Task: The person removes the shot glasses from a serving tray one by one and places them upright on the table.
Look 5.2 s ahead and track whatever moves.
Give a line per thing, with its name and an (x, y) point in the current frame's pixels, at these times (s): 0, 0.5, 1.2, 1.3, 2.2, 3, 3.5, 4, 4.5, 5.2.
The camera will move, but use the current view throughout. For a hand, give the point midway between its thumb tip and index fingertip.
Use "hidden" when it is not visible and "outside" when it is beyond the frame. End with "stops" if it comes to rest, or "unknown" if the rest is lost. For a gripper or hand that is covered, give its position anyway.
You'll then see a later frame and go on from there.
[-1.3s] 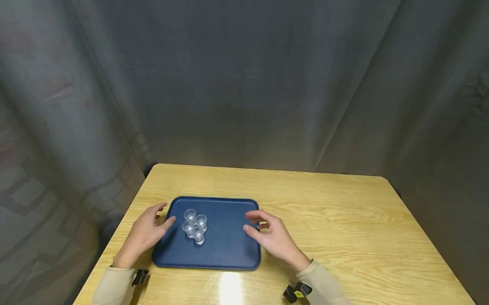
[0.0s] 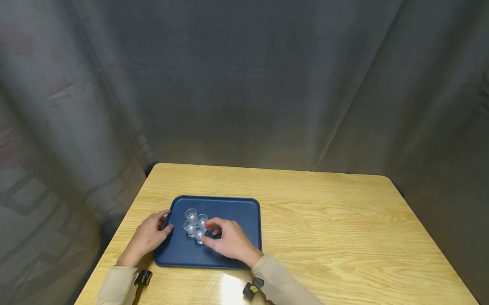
clear shot glass: (200, 236) (199, 234) (200, 232) (200, 231) (214, 224) (238, 212) (258, 206) (275, 203) (299, 201) (329, 203)
right hand: (202, 236) (199, 237) (198, 236) (199, 237) (214, 226) (239, 213) (259, 205) (279, 201) (305, 199) (338, 200)

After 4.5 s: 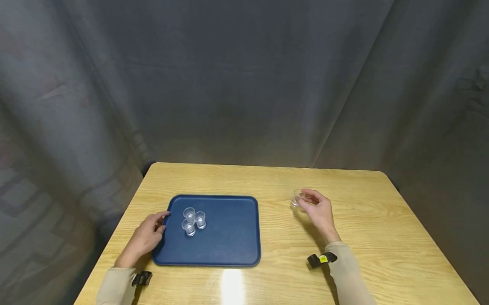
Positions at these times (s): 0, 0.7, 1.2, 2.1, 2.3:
clear shot glass: (296, 198) (326, 199) stops
right hand: (303, 196) (335, 196) (335, 200) (336, 198) (338, 193)

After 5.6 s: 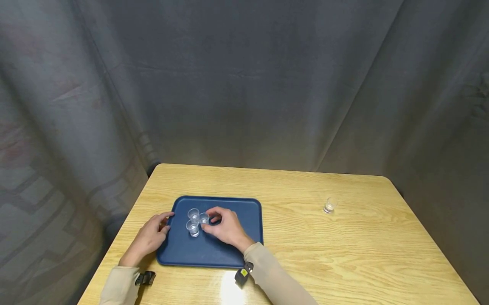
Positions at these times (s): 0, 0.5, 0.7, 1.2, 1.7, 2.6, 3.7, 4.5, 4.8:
clear shot glass: (204, 220) (204, 220) (205, 220) (221, 213) (238, 210) (269, 213) (310, 210) (344, 205) (344, 210)
right hand: (204, 223) (204, 222) (205, 221) (221, 214) (238, 210) (272, 212) (318, 208) (355, 203) (354, 208)

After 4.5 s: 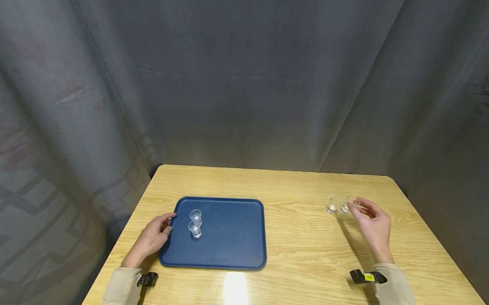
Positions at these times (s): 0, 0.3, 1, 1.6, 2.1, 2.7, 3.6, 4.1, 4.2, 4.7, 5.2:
right hand: (358, 204) (358, 208) (352, 211) (355, 208) (351, 202) (312, 203) (264, 210) (237, 216) (233, 216) (212, 220) (198, 229)

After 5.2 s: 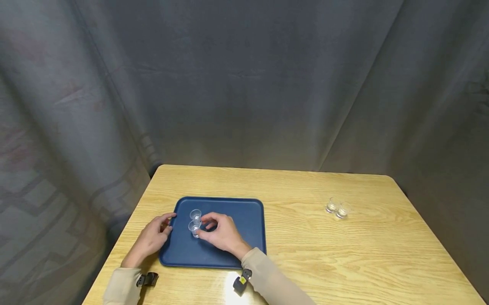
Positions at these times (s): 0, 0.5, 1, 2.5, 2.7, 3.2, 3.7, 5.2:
clear shot glass: (195, 230) (194, 229) (195, 228) (253, 213) (262, 212) (282, 213) (303, 214) (335, 215)
right hand: (198, 229) (194, 231) (196, 230) (255, 213) (265, 212) (287, 212) (310, 213) (345, 216)

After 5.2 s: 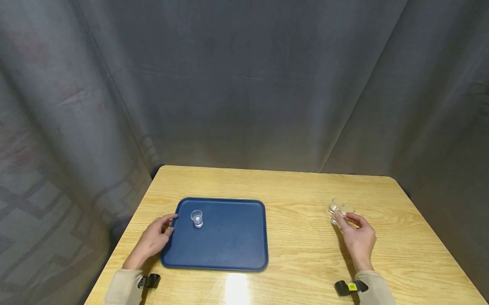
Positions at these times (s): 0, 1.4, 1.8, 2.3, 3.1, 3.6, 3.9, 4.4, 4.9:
right hand: (347, 217) (303, 211) (281, 210) (259, 210) (223, 217) (208, 219) (203, 219) (198, 220) (196, 219)

